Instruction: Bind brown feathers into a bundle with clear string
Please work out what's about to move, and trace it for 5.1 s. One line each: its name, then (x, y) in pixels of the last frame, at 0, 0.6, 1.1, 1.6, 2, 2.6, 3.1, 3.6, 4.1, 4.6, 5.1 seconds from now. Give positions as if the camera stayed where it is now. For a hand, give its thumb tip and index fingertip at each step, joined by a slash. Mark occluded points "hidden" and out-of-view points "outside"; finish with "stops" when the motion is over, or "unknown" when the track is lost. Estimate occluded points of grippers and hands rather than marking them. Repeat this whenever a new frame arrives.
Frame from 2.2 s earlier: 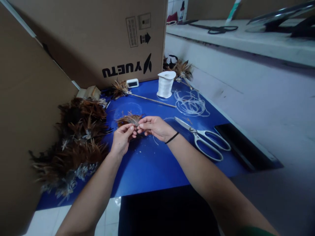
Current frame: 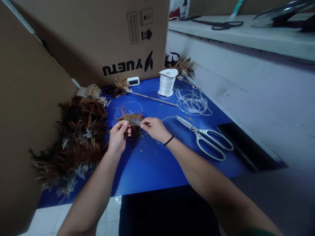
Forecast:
small bunch of brown feathers: (125, 115) (123, 115) (124, 114) (136, 121) (138, 121) (133, 118) (136, 120) stops
left hand: (129, 122)/(128, 123) (127, 122)/(128, 122) (127, 121)/(127, 121) (137, 129)/(138, 127) (138, 128)/(139, 128) (134, 124)/(135, 126) (137, 127)/(137, 125) (140, 129)/(140, 128) (137, 126)/(137, 128) (138, 127)/(138, 129) (139, 128)/(138, 130)
right hand: (143, 126)/(141, 126) (139, 126)/(137, 127) (139, 127)/(141, 130) (144, 130)/(146, 133) (145, 129)/(146, 131) (141, 125)/(137, 126) (140, 125)/(140, 127) (140, 125)/(140, 126) (145, 117)/(145, 117) (143, 122)/(138, 125) (142, 124)/(138, 128)

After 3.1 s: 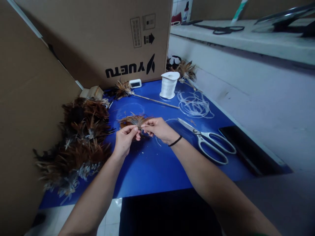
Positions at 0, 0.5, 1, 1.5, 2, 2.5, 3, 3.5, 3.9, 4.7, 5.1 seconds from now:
left hand: (139, 128)/(138, 127) (141, 130)/(142, 130) (139, 128)/(138, 130) (140, 129)/(140, 131) (141, 130)/(140, 132) (144, 133)/(143, 135) (140, 129)/(140, 130) (143, 132)/(144, 135) (143, 133)/(144, 131) (141, 130)/(144, 132) (142, 131)/(142, 134)
right hand: (142, 127)/(142, 129) (142, 127)/(142, 128) (147, 119)/(147, 119) (145, 124)/(140, 127) (144, 126)/(140, 130) (143, 128)/(141, 131) (146, 124)/(145, 124) (138, 128)/(139, 128) (141, 125)/(144, 128) (139, 125)/(143, 129) (138, 127)/(141, 130)

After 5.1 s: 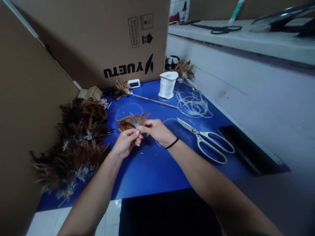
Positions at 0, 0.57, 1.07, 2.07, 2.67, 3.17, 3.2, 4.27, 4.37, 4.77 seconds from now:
small bunch of brown feathers: (138, 122) (124, 116) (124, 116) (130, 118) (136, 119) (137, 120) (137, 120) (127, 116) (130, 117) (132, 119)
left hand: (141, 132)/(141, 135) (129, 124)/(129, 124) (128, 124)/(129, 123) (132, 125)/(133, 125) (134, 127)/(135, 125) (135, 128)/(136, 127) (134, 128)/(135, 126) (129, 124)/(130, 124) (131, 125)/(133, 125) (134, 126)/(134, 127)
right hand: (137, 127)/(140, 131) (142, 135)/(142, 135) (139, 133)/(138, 135) (139, 125)/(142, 125) (139, 124)/(143, 125) (139, 124)/(141, 125) (139, 124)/(140, 125) (139, 123)/(142, 125) (141, 121)/(143, 123) (144, 118)/(146, 120)

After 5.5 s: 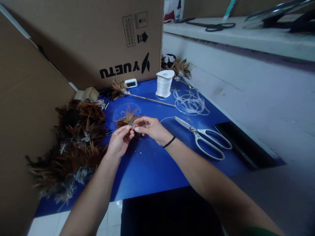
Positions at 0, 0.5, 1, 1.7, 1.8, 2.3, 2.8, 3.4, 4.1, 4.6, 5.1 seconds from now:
left hand: (131, 127)/(131, 127) (134, 128)/(134, 127) (134, 128)/(135, 127) (134, 128)/(136, 128) (133, 127)/(135, 128) (135, 129)/(137, 130) (137, 131)/(137, 133) (137, 130)/(138, 133) (136, 131)/(138, 132) (134, 129)/(138, 131) (134, 128)/(133, 129)
right hand: (135, 129)/(134, 123) (137, 123)/(138, 125) (137, 123)/(138, 126) (136, 124)/(136, 123) (134, 126)/(135, 124) (134, 127)/(134, 127) (135, 129)/(136, 129) (135, 127)/(136, 129) stops

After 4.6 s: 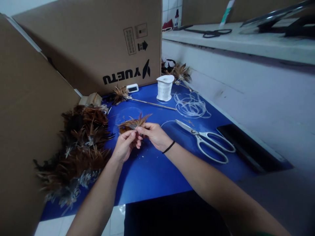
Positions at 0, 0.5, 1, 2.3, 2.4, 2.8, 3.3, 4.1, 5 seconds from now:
small bunch of brown feathers: (138, 123) (136, 123) (123, 118) (133, 123) (133, 123) (134, 123) (134, 123) (136, 123) (131, 121)
left hand: (136, 132)/(140, 135) (136, 132)/(135, 133) (126, 128)/(126, 128) (135, 131)/(137, 131) (136, 131)/(137, 131) (135, 131)/(137, 133) (134, 131)/(134, 131) (135, 132)/(136, 132) (131, 130)/(133, 131)
right hand: (137, 128)/(139, 132) (137, 130)/(138, 131) (143, 134)/(142, 136) (135, 132)/(138, 134) (135, 133)/(139, 135) (135, 132)/(140, 129) (139, 126)/(141, 127) (138, 127)/(140, 128) (144, 124)/(139, 124)

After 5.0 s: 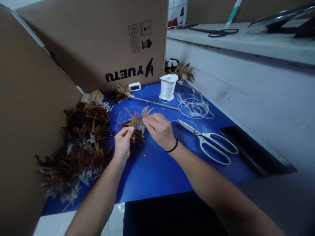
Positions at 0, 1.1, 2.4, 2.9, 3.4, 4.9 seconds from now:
small bunch of brown feathers: (134, 120) (140, 124) (141, 126) (141, 125) (117, 114) (121, 116)
left hand: (134, 128)/(135, 129) (139, 130)/(143, 134) (142, 134)/(144, 138) (142, 135)/(143, 137) (121, 124)/(122, 124) (126, 125)/(127, 125)
right hand: (146, 123)/(142, 123) (141, 129)/(140, 130) (140, 132)/(139, 132) (140, 131)/(139, 130) (144, 140)/(143, 142) (141, 133)/(139, 129)

